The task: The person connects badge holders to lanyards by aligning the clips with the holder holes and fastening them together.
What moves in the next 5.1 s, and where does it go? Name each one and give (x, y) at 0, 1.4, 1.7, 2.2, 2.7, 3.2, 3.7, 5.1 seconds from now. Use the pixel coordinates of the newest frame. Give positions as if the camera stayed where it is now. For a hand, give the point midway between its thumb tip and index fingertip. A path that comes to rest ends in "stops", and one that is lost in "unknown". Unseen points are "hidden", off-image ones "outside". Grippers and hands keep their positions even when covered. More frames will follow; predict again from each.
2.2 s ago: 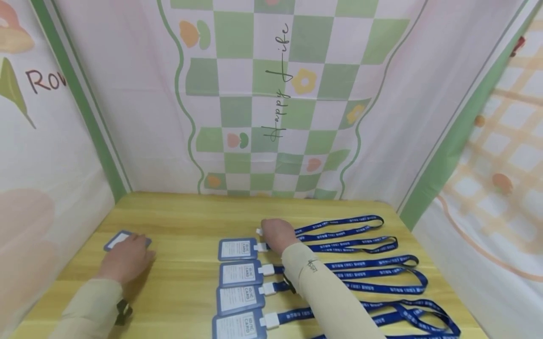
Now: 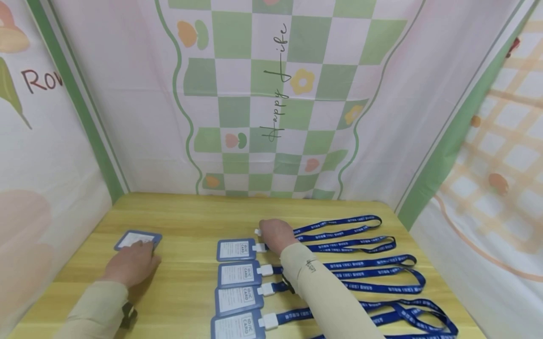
blue badge holder: (138, 241) (150, 240) (151, 240) (152, 241) (155, 240) (157, 240) (160, 240) (164, 239)
left hand: (167, 251) (175, 251) (176, 251) (178, 251) (180, 251) (182, 252) (184, 252) (189, 252)

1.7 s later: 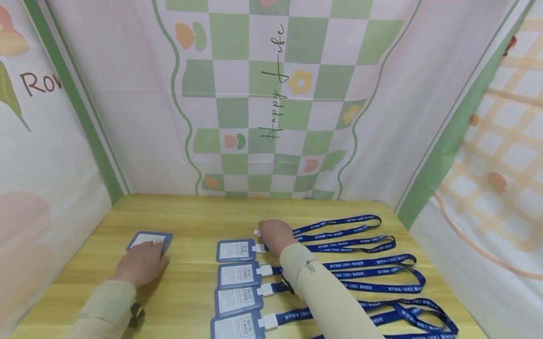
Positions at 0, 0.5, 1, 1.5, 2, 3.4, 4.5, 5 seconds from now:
blue badge holder: (150, 241) (151, 242) (154, 242) (157, 241) (159, 241) (164, 240) (168, 240) (170, 239)
left hand: (176, 252) (177, 252) (180, 253) (182, 254) (183, 253) (188, 253) (192, 253) (194, 253)

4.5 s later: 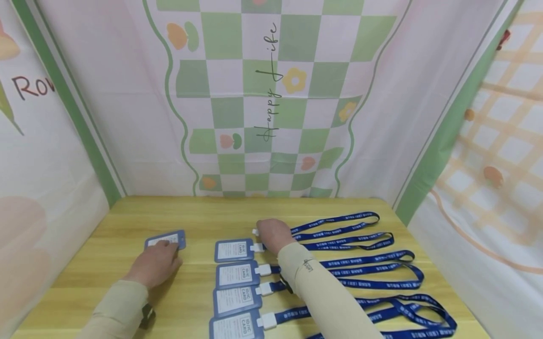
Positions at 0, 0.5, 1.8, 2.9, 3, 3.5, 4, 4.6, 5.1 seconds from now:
blue badge holder: (165, 241) (168, 240) (174, 240) (178, 238) (179, 238) (183, 237) (186, 237) (190, 237) (192, 236)
left hand: (190, 254) (192, 253) (197, 253) (200, 253) (201, 253) (204, 252) (208, 252) (211, 250) (213, 250)

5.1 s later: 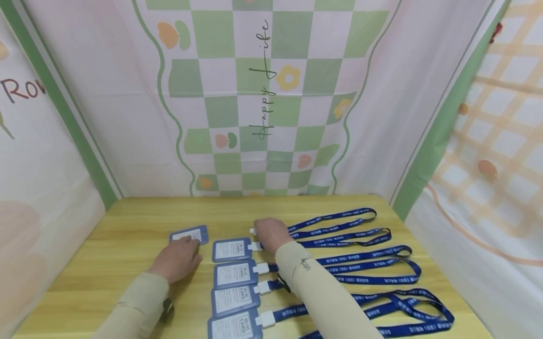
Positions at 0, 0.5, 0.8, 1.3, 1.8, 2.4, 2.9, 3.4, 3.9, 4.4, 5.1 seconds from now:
blue badge holder: (189, 236) (191, 235) (192, 235) (193, 235) (195, 235) (196, 235) (197, 235) (198, 234) (201, 233) (207, 232) (212, 231)
left hand: (211, 250) (212, 250) (213, 250) (215, 249) (217, 249) (218, 249) (218, 249) (220, 247) (223, 246) (228, 245) (234, 244)

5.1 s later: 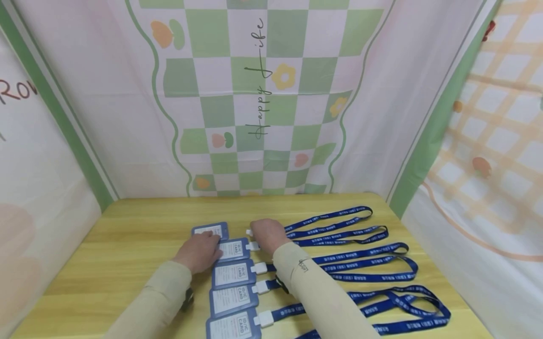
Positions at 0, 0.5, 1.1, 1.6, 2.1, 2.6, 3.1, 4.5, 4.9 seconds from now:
blue badge holder: (210, 232) (213, 232) (214, 231) (217, 232) (220, 232) (224, 231) stops
left hand: (232, 245) (235, 244) (236, 243) (239, 244) (242, 244) (245, 244) (247, 245) stops

